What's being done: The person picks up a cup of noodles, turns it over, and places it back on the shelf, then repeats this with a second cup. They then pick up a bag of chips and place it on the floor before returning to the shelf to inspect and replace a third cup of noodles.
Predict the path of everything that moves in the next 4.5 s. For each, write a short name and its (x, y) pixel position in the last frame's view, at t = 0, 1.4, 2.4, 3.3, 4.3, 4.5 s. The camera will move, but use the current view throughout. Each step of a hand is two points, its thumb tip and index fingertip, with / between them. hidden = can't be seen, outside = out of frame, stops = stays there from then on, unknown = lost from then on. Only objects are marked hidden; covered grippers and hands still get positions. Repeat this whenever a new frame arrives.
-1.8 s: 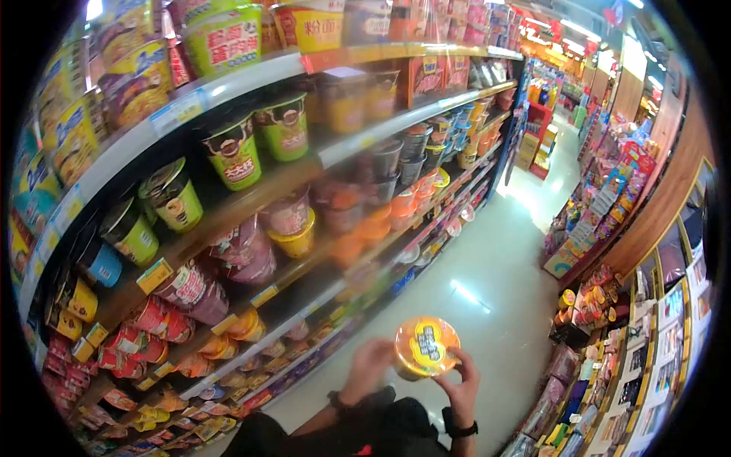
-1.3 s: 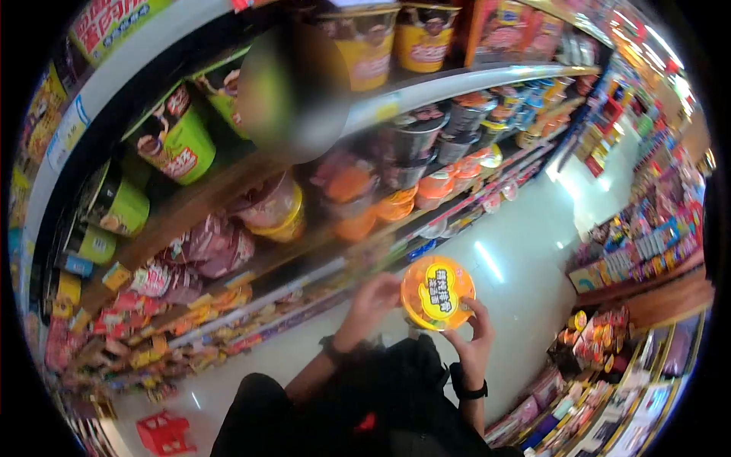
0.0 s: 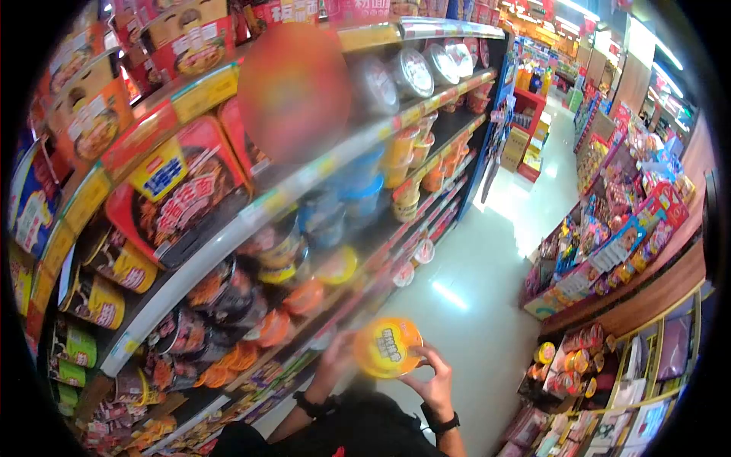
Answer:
orange noodle cup with yellow-orange lid: (387, 348) (491, 161) hidden (458, 159) hidden hidden
left hand: (358, 353)/(358, 331) (475, 172)/(476, 172) (439, 129)/(426, 125) (460, 163)/(453, 165) (380, 377)/(371, 375) (344, 421)/(335, 417)
right hand: (399, 375)/(413, 349) (505, 171)/(505, 157) (433, 127)/(428, 122) (450, 155)/(447, 159) (355, 350)/(355, 354) (305, 392)/(308, 395)

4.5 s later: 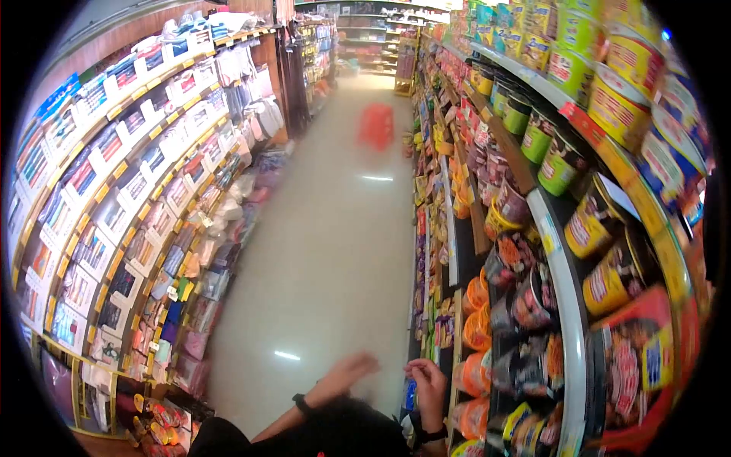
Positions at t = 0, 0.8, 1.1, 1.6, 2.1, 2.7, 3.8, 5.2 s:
noodle cup with yellow, green and black lid: hidden hidden hidden hidden (406, 134) (406, 134) (406, 134) (389, 98)
left hand: (368, 367)/(376, 364) (371, 173)/(375, 174) (385, 140)/(389, 143) (387, 113)/(390, 115) (382, 87)/(385, 88) (393, 84)/(394, 86) (403, 134)/(399, 138) (395, 103)/(394, 107)
right hand: (415, 366)/(411, 365) (402, 192)/(400, 195) (409, 151)/(407, 152) (407, 113)/(405, 115) (399, 103)/(400, 105) (403, 93)/(404, 95) (407, 132)/(409, 133) (382, 100)/(388, 104)

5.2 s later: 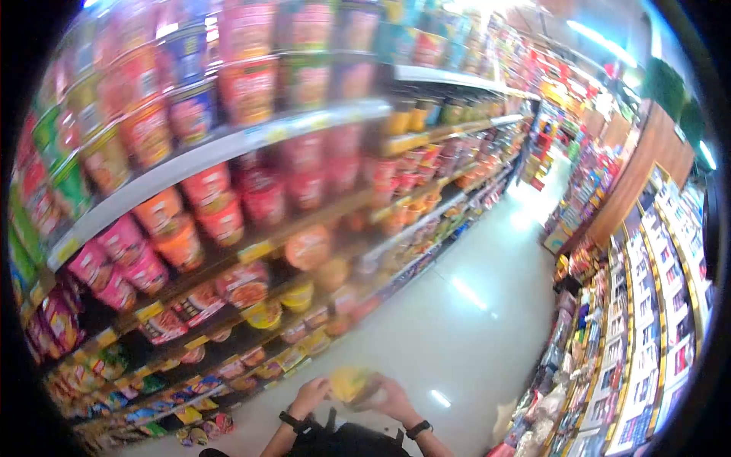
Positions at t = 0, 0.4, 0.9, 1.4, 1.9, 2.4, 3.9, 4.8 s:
noodle cup with yellow, green and black lid: (353, 386) (452, 321) (542, 245) (542, 201) (543, 178) (541, 164) (526, 127) (535, 138)
left hand: (329, 383)/(330, 386) (428, 325)/(422, 319) (533, 256)/(525, 243) (534, 211)/(527, 200) (536, 184)/(530, 181) (536, 169)/(531, 167) (527, 129)/(519, 129) (539, 143)/(534, 142)
right hand: (361, 405)/(369, 375) (453, 342)/(465, 323) (532, 269)/(549, 258) (538, 216)/(549, 208) (542, 187)/(548, 183) (541, 173)/(546, 170) (528, 136)/(526, 131) (538, 143)/(529, 136)

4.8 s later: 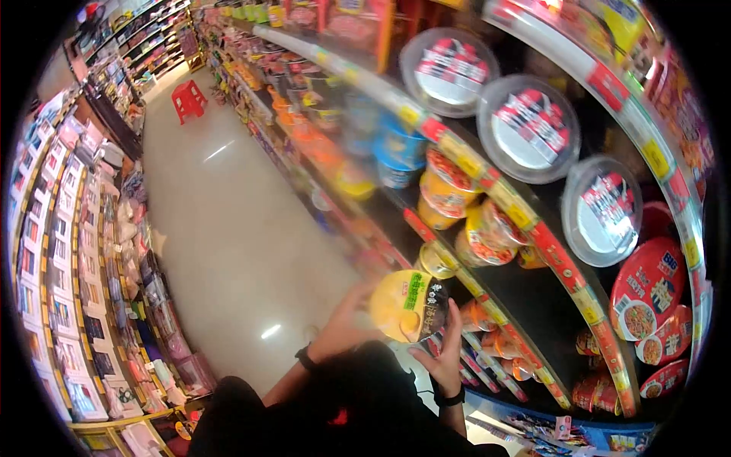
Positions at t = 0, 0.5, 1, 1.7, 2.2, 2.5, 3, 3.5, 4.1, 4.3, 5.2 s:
noodle cup with yellow, green and black lid: (410, 306) (242, 277) (202, 235) (175, 161) (158, 131) (157, 124) (170, 98) (168, 97) (146, 125) (140, 140) (114, 227)
left hand: (387, 332)/(379, 283) (245, 309)/(231, 268) (205, 258)/(193, 229) (170, 175)/(168, 159) (150, 139)/(153, 130) (151, 130)/(153, 122) (164, 103)/(167, 96) (160, 105)/(171, 94) (139, 129)/(148, 121) (134, 142)/(143, 135) (111, 220)/(120, 223)
right hand: (407, 350)/(449, 301) (243, 306)/(268, 262) (206, 256)/(213, 223) (177, 173)/(185, 154) (158, 140)/(165, 125) (158, 131)/(165, 119) (168, 103)/(177, 94) (159, 101)/(171, 93) (138, 144)/(141, 140) (129, 160)/(130, 160) (110, 255)/(110, 254)

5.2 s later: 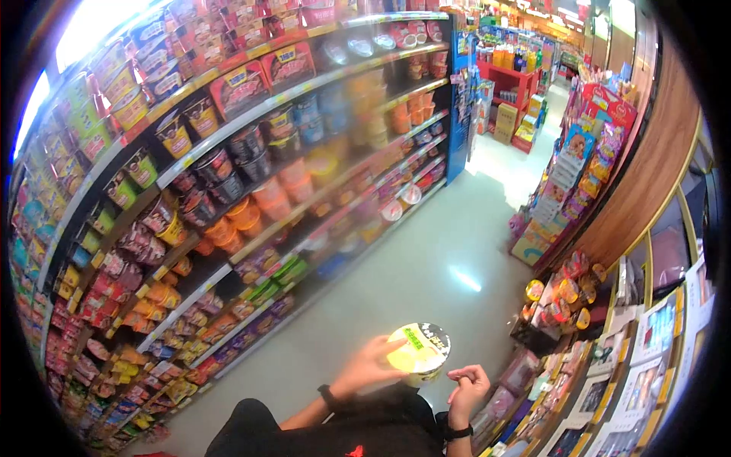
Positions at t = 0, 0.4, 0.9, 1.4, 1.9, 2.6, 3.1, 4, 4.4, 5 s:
noodle cup with yellow, green and black lid: (418, 351) (483, 259) (499, 210) (494, 170) (419, 141) (368, 134) (384, 141) (394, 134) (390, 131) hidden
left hand: (407, 373)/(406, 340) (477, 286)/(472, 254) (502, 226)/(489, 206) (500, 181)/(484, 170) (428, 147)/(413, 141) (374, 139)/(361, 133) (388, 143)/(378, 138) (389, 135)/(386, 131) (385, 130)/(386, 132) (384, 130)/(386, 132)
right hand: (462, 378)/(461, 371) (529, 301)/(528, 292) (527, 241)/(526, 235) (525, 188)/(527, 185) (466, 158)/(462, 155) (397, 154)/(395, 148) (393, 133)/(393, 144) (403, 132)/(403, 134) (394, 128)/(398, 128) (391, 139)/(394, 141)

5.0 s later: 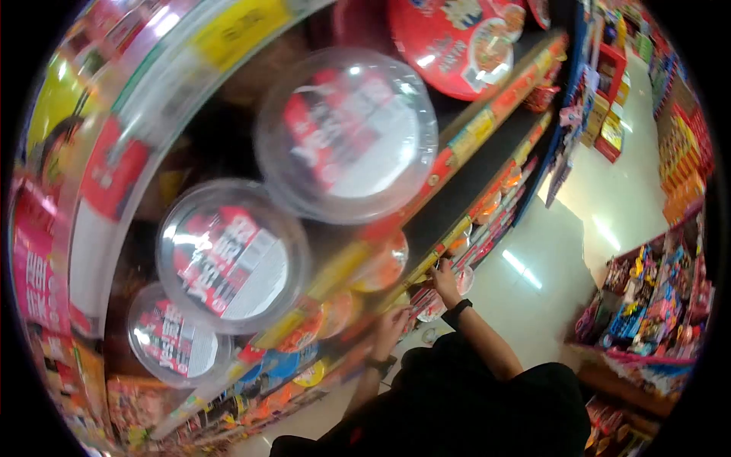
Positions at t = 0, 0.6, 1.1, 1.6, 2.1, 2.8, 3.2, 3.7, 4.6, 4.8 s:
left hand: (406, 313)/(412, 309) (347, 408)/(343, 398) outside outside outside outside outside outside outside outside
right hand: (429, 266)/(434, 262) (396, 359)/(398, 360) (358, 450)/(357, 443) outside outside outside outside outside outside outside

